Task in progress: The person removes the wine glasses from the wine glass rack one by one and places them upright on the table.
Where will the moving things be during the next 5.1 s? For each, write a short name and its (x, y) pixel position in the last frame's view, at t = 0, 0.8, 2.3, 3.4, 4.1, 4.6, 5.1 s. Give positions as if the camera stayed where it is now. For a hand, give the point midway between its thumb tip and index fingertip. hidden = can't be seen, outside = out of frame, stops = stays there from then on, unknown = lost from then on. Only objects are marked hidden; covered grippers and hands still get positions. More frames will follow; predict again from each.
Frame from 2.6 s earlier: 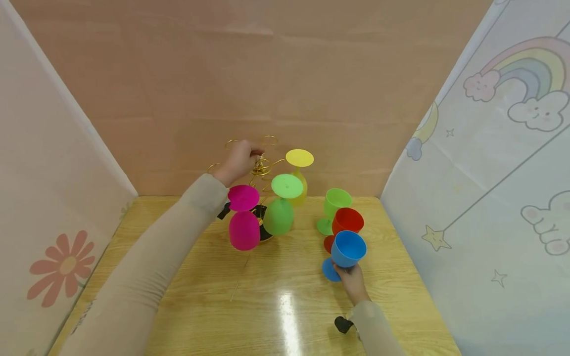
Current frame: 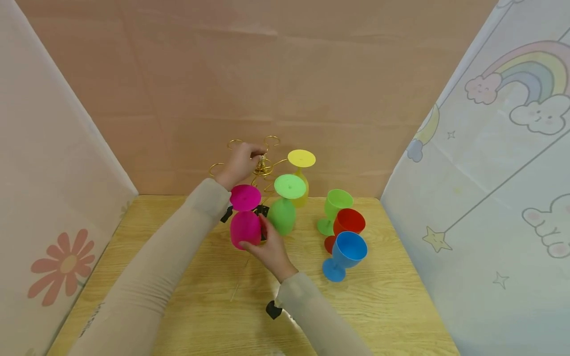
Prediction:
magenta plastic wine glass: (246, 222) (244, 227) (244, 222) (243, 220) (240, 226) (243, 231) (247, 237)
right hand: (253, 229) (247, 235) (248, 228) (247, 227) (245, 234) (247, 239) (252, 247)

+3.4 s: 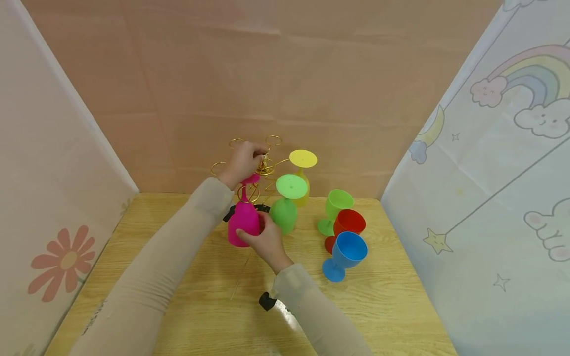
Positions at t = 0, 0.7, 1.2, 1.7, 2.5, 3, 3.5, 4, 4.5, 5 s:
magenta plastic wine glass: (245, 216) (242, 221) (244, 226) (248, 232) (255, 243) (259, 246) (263, 248) (265, 249) stops
left hand: (269, 153) (269, 153) (269, 153) (269, 153) (269, 153) (269, 153) (270, 153) (264, 159) (251, 185) (240, 208)
right hand: (248, 222) (246, 229) (248, 234) (252, 242) (266, 253) (272, 254) (277, 254) stops

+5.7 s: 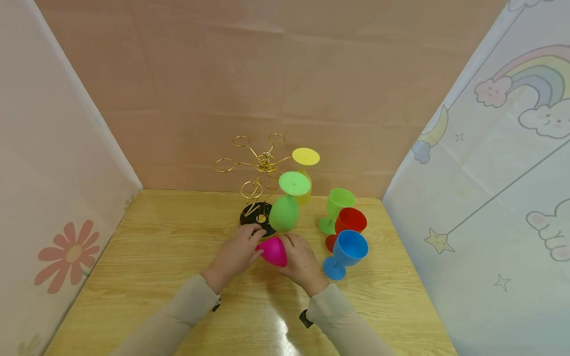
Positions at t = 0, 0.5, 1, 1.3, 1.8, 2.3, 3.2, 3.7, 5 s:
magenta plastic wine glass: (268, 250) (270, 250) (270, 252) (269, 253) (268, 255) (263, 254) (253, 250) (233, 238) (208, 220)
left hand: (267, 245) (263, 247) (258, 255) (258, 255) (258, 255) (252, 254) (239, 249) (221, 242) (211, 227)
right hand: (279, 256) (280, 257) (278, 258) (278, 259) (277, 259) (271, 259) (282, 240) (300, 219) (296, 151)

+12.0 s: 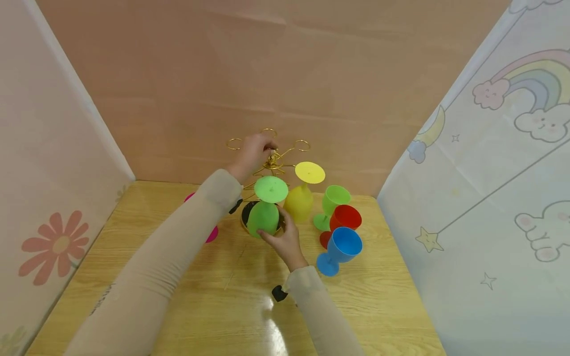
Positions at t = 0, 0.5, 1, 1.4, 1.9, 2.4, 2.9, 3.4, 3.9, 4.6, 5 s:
right hand: (269, 219) (271, 214) (274, 211) (272, 209) (269, 208) (264, 209) (263, 212) (265, 213) (267, 216) (273, 224) (277, 229)

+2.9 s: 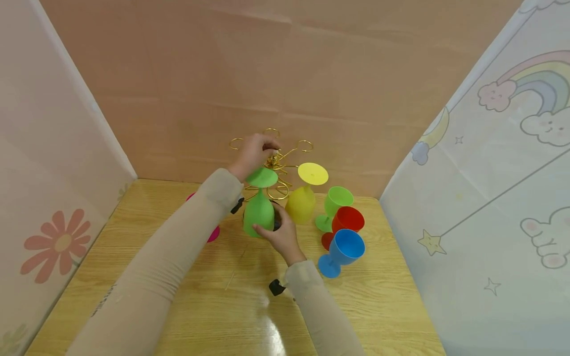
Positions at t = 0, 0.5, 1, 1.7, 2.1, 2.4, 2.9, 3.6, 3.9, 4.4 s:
green plastic wine glass: (259, 208) (261, 209) (264, 211) (268, 218) (271, 223) (271, 228) (268, 235) stops
right hand: (264, 214) (266, 216) (268, 219) (274, 226) (278, 231) (280, 236) (281, 242) stops

